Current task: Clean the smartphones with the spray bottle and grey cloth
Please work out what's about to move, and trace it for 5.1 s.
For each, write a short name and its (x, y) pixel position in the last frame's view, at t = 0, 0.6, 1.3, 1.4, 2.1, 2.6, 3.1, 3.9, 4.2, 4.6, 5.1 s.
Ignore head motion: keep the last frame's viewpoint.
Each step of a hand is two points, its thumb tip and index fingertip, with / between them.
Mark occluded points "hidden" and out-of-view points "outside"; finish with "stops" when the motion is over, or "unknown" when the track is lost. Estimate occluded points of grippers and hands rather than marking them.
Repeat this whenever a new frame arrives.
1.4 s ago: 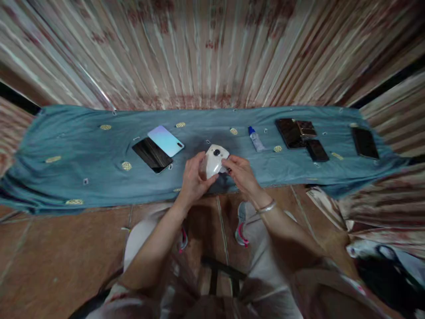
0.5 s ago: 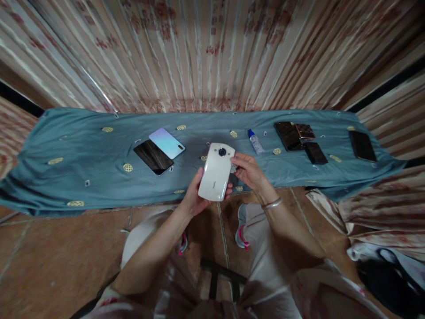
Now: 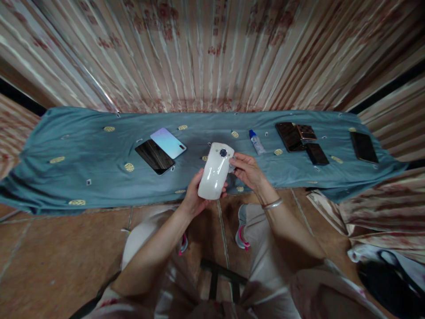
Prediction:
white smartphone: (216, 171) (217, 173) (214, 177) (215, 177) (214, 176) (213, 176) (210, 168) (202, 159) (208, 161) (199, 155) (192, 157)
grey cloth: (232, 167) (231, 151) (216, 151) (219, 148) (219, 147) (218, 147) (222, 148) (207, 164) (209, 157) (202, 164) (198, 171)
left hand: (202, 170)/(222, 175) (208, 169)/(221, 177) (209, 168)/(219, 175) (211, 169)/(220, 175) (211, 169)/(220, 174) (209, 169)/(219, 172) (199, 166)/(217, 168) (193, 160)/(205, 155) (203, 161)/(213, 160) (197, 159)/(206, 161) (183, 155)/(203, 155)
right hand: (229, 160)/(226, 157) (231, 154)/(228, 150) (223, 169)/(211, 154) (226, 166)/(214, 151) (227, 166)/(215, 150) (226, 167)/(215, 150) (226, 165)/(217, 150) (214, 179)/(202, 167) (216, 176)/(206, 159) (210, 184)/(195, 170) (210, 190)/(194, 177)

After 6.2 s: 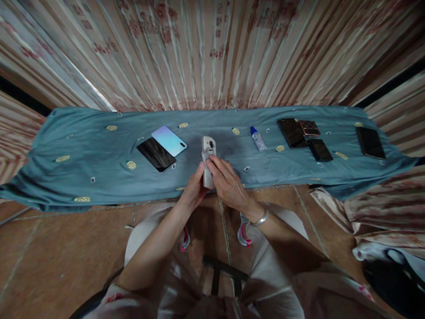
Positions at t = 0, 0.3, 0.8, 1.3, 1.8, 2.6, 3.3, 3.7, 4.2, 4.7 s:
white smartphone: (209, 161) (213, 166) (218, 170) (221, 172) (220, 170) (212, 163) (211, 166) (207, 169) (196, 163) (193, 159)
grey cloth: (207, 158) (211, 153) (225, 142) (227, 147) (229, 150) (220, 160) (217, 164) (213, 169) (209, 176) (211, 179)
left hand: (204, 161)/(213, 163) (213, 164)/(218, 172) (218, 170)/(221, 179) (222, 175)/(221, 176) (220, 173)/(222, 176) (209, 163)/(215, 168) (210, 166)/(213, 162) (208, 168)/(210, 161) (195, 159)/(194, 155) (196, 160)/(189, 152)
right hand: (216, 177)/(203, 160) (220, 170)/(207, 153) (229, 162)/(221, 143) (235, 157)/(226, 141) (232, 155)/(227, 144) (220, 161)/(215, 158) (213, 168)/(211, 164) (210, 172)/(208, 169) (208, 175)/(207, 173) (210, 177)/(207, 180)

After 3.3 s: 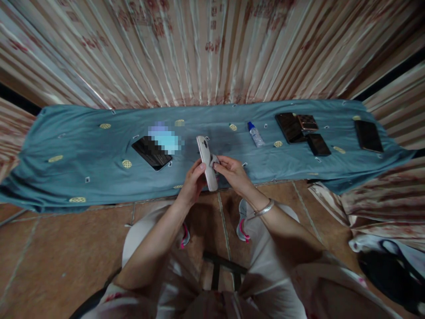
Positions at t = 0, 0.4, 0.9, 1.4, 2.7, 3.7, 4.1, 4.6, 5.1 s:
white smartphone: (207, 163) (204, 166) (192, 160) (189, 156) (214, 171) stops
grey cloth: (214, 161) (210, 166) (205, 173) (208, 176) (216, 156) (218, 153) (216, 149) (217, 153) (216, 148)
left hand: (207, 163)/(210, 159) (205, 165)/(207, 159) (191, 157)/(191, 153) (192, 157)/(185, 150) (214, 170)/(215, 165) (212, 169)/(212, 162) stops
right hand: (210, 165)/(208, 162) (206, 169)/(204, 166) (205, 173)/(203, 171) (207, 174)/(204, 178) (220, 162)/(209, 149) (223, 158)/(213, 147) (223, 160)/(211, 147) stops

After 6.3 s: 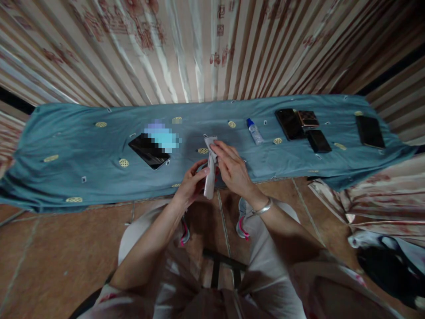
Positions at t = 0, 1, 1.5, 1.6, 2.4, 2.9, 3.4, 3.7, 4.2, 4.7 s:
white smartphone: (211, 173) (203, 163) (205, 165) (205, 165) (204, 165) (206, 168) (210, 172) (212, 172) (210, 169) (206, 165)
grey cloth: (211, 144) (208, 152) (210, 148) (210, 149) (210, 154) (209, 148) (213, 146) (219, 151) (218, 154) (213, 157)
left hand: (211, 168)/(208, 161) (202, 160)/(202, 155) (205, 163)/(205, 157) (204, 162)/(205, 157) (203, 162)/(204, 157) (206, 164)/(206, 158) (212, 169)/(208, 160) (214, 171)/(209, 160) (211, 170)/(206, 157) (207, 165)/(203, 156)
right hand: (220, 160)/(207, 145) (213, 162)/(203, 152) (215, 158)/(205, 147) (216, 158)/(206, 148) (214, 159)/(205, 155) (215, 159)/(204, 151) (221, 155)/(208, 143) (224, 151)/(213, 143) (218, 152)/(212, 147) (213, 156)/(207, 153)

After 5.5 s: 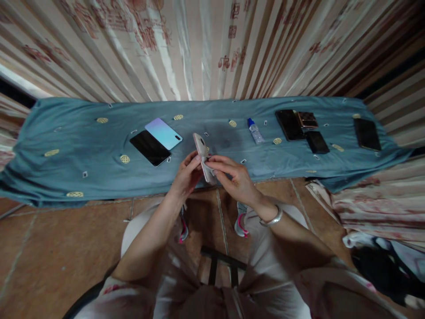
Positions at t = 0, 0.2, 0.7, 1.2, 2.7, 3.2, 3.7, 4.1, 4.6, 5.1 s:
grey cloth: (207, 160) (205, 162) (207, 180) (211, 176) (206, 160) (204, 172) (210, 179) (213, 181) stops
left hand: (204, 155)/(204, 153) (202, 155)/(204, 152) (195, 152)/(202, 152) (188, 150)/(199, 151) (200, 160)/(202, 158) (198, 157)/(194, 153) (203, 160)/(188, 150) (189, 155)/(181, 149) (184, 151)/(182, 148) (185, 148)/(197, 149)
right hand: (215, 171)/(201, 165) (216, 175)/(201, 171) (216, 181)/(207, 188) (217, 179)/(210, 184) (213, 165)/(203, 165) (205, 179)/(201, 174) (204, 179)/(204, 173) (209, 173)/(211, 167) (213, 169)/(212, 164) (212, 170)/(210, 166)

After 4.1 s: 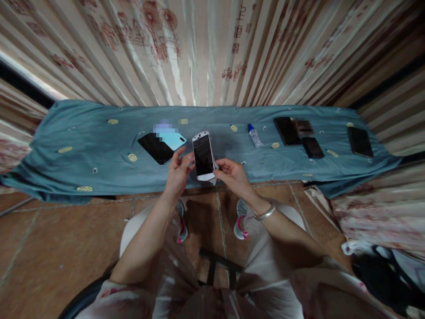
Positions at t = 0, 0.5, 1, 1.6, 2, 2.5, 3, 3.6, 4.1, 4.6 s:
white smartphone: (204, 156) (202, 156) (200, 157) (196, 155) (190, 153) stops
grey cloth: (214, 179) (216, 177) (215, 178) (216, 173) (213, 165) (212, 170) (210, 169) (213, 166) (209, 168) (210, 165)
left hand: (193, 154)/(185, 149) (188, 151)/(186, 149) (190, 147)/(200, 149) (182, 144)/(195, 146) (183, 146)/(187, 149) (186, 150)/(185, 152) (182, 146)/(185, 151) (181, 144)/(186, 150) (185, 146)/(180, 148) (182, 143)/(185, 147)
right hand: (210, 171)/(212, 167) (214, 168)/(214, 164) (214, 168)/(212, 165) (214, 165)/(212, 164) (214, 165)/(212, 161) (217, 170)/(206, 165) (215, 172)/(202, 164) (218, 166)/(207, 159) (213, 167)/(202, 160) (215, 165)/(206, 158)

